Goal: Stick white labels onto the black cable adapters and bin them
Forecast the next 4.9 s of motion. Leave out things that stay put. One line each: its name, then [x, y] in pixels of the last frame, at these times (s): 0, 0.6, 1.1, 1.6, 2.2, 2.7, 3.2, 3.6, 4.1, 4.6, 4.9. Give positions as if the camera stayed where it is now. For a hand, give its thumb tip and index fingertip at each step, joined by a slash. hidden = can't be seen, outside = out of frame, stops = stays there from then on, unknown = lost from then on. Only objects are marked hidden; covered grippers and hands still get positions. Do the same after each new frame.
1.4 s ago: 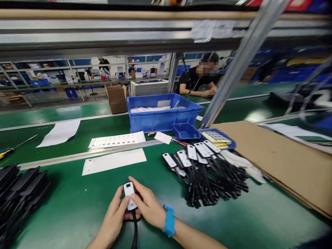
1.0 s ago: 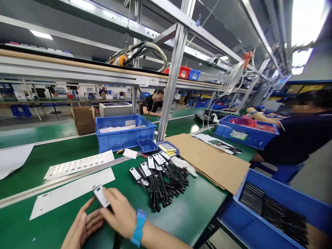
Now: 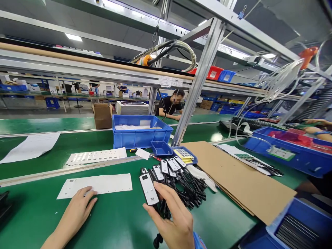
black cable adapter with white label: [149, 189] [164, 168] [170, 164] stops
white label: [66, 188] [66, 188] [71, 206] [96, 206] [113, 213] [114, 213] [114, 207] [113, 212] [114, 214] [115, 215] [113, 216]
white label backing sheet: [96, 185] [100, 190] [103, 190] [102, 188] [100, 185] stops
left hand: [96, 199]/[97, 194] [109, 217]/[108, 195] [110, 225]/[109, 197] unknown
right hand: [152, 202]/[155, 188] [155, 165]/[155, 161] [78, 192]/[74, 196] [95, 188]/[99, 193] [116, 194]/[118, 200] [117, 194]/[119, 200] [117, 197]/[120, 197] [115, 201]/[118, 202] [116, 203]/[118, 204] [117, 201]/[118, 200] [111, 208]/[111, 197]

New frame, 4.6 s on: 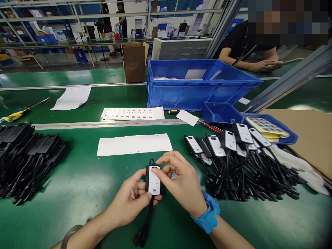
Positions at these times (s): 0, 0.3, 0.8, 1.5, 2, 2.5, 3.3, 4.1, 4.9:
black cable adapter: [154, 180] [150, 179] [147, 177] [146, 178] [146, 180] [146, 180] [147, 178] [140, 173] [134, 167]
white label: [154, 180] [150, 179] [147, 177] [146, 178] [146, 180] [146, 180] [147, 178] [140, 173] [134, 167]
black cable adapter with white label: [193, 144] [193, 144] [193, 144] [193, 144] [193, 144] [193, 144] [193, 144] [193, 144] [162, 152]
left hand: [157, 192]/[155, 173] [144, 174]/[153, 172] [143, 173]/[148, 163] [149, 183]/[149, 164] [148, 181]/[150, 168] [147, 181]/[151, 169] [155, 189]/[153, 172] [148, 172]/[143, 161] [148, 170]/[143, 164]
right hand: [157, 167]/[158, 167] [148, 171]/[147, 160] [138, 201]/[144, 152] [147, 188]/[144, 152] [147, 184]/[141, 157] [149, 181]/[142, 158] [145, 176]/[142, 157] [138, 193]/[143, 147] [160, 158]/[160, 141]

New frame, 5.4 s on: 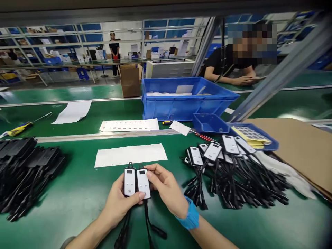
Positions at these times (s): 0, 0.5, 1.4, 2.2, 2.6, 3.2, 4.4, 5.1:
black cable adapter: [130, 182] [131, 184] [133, 184] [136, 184] [136, 185] [134, 186] [133, 179] [136, 181]
white label: [130, 182] [131, 184] [133, 184] [136, 184] [136, 185] [134, 186] [133, 179] [136, 181]
black cable adapter with white label: [143, 184] [143, 186] [144, 183] [148, 181] [148, 181] [147, 183] [140, 181] [147, 172]
white label backing sheet: [131, 155] [131, 155] [131, 155] [131, 155] [131, 155] [131, 155] [131, 155] [121, 154]
left hand: [146, 191]/[139, 177] [142, 187]/[140, 178] [142, 188]/[140, 175] [134, 184]/[139, 172] [134, 184]/[139, 171] [137, 184]/[140, 174] [135, 180]/[135, 168] [119, 165]/[119, 153]
right hand: [147, 171]/[145, 171] [146, 174]/[145, 173] [146, 185]/[141, 168] [149, 181]/[144, 165] [148, 180]/[143, 165] [148, 183]/[143, 167] [139, 179]/[138, 165] [145, 158]/[146, 145]

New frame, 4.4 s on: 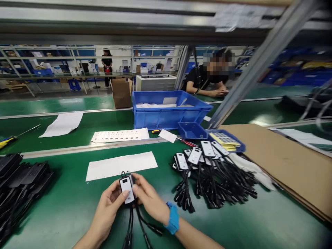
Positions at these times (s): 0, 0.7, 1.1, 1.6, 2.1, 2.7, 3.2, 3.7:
black cable adapter: [127, 190] [130, 191] [130, 191] [131, 190] [137, 201] [161, 212] hidden hidden
white label: [127, 190] [130, 191] [130, 191] [131, 190] [137, 201] hidden hidden hidden
black cable adapter with white label: [133, 191] [140, 182] [140, 182] [140, 182] [148, 188] [165, 206] hidden hidden
white label backing sheet: [122, 165] [114, 165] [147, 90] [170, 96] stops
bunch of labelled black cable adapters: hidden hidden hidden hidden hidden hidden [166, 209] [167, 202]
left hand: [129, 189]/[129, 178] [113, 176]/[113, 164] unknown
right hand: [133, 189]/[131, 174] [138, 167]/[138, 155] [148, 110]/[149, 112] [152, 159]/[153, 156] [161, 202]/[146, 190] [194, 191]/[191, 189] [190, 203]/[186, 205] [192, 209]/[184, 197]

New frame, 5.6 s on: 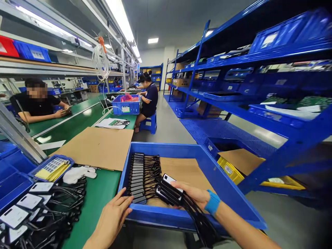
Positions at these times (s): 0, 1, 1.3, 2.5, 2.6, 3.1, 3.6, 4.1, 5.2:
bunch of labelled black cable adapters: [170, 192] [137, 208] [167, 155] hidden hidden hidden hidden hidden hidden
left hand: [131, 207]/[136, 198] [126, 231]/[125, 226] [125, 232]/[124, 224] outside outside outside outside unknown
right hand: [169, 180]/[167, 190] [141, 216]/[132, 192] [164, 164]/[166, 149] unknown

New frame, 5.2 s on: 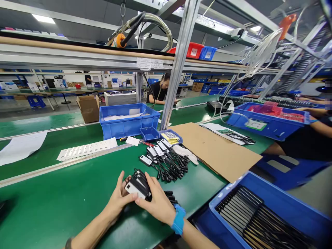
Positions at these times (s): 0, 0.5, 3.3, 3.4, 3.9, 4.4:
bunch of labelled black cable adapters: [139, 187] [139, 194] hidden hidden hidden hidden
bunch of labelled black cable adapters: hidden [149, 155] [149, 155] [149, 155] [149, 155] [146, 171]
left hand: [136, 195]/[128, 171] [144, 212]/[147, 173] [131, 175]/[130, 164] [132, 176]/[130, 164] [145, 159]/[144, 153] [145, 182]/[144, 177]
right hand: [135, 201]/[142, 173] [162, 187]/[157, 168] unknown

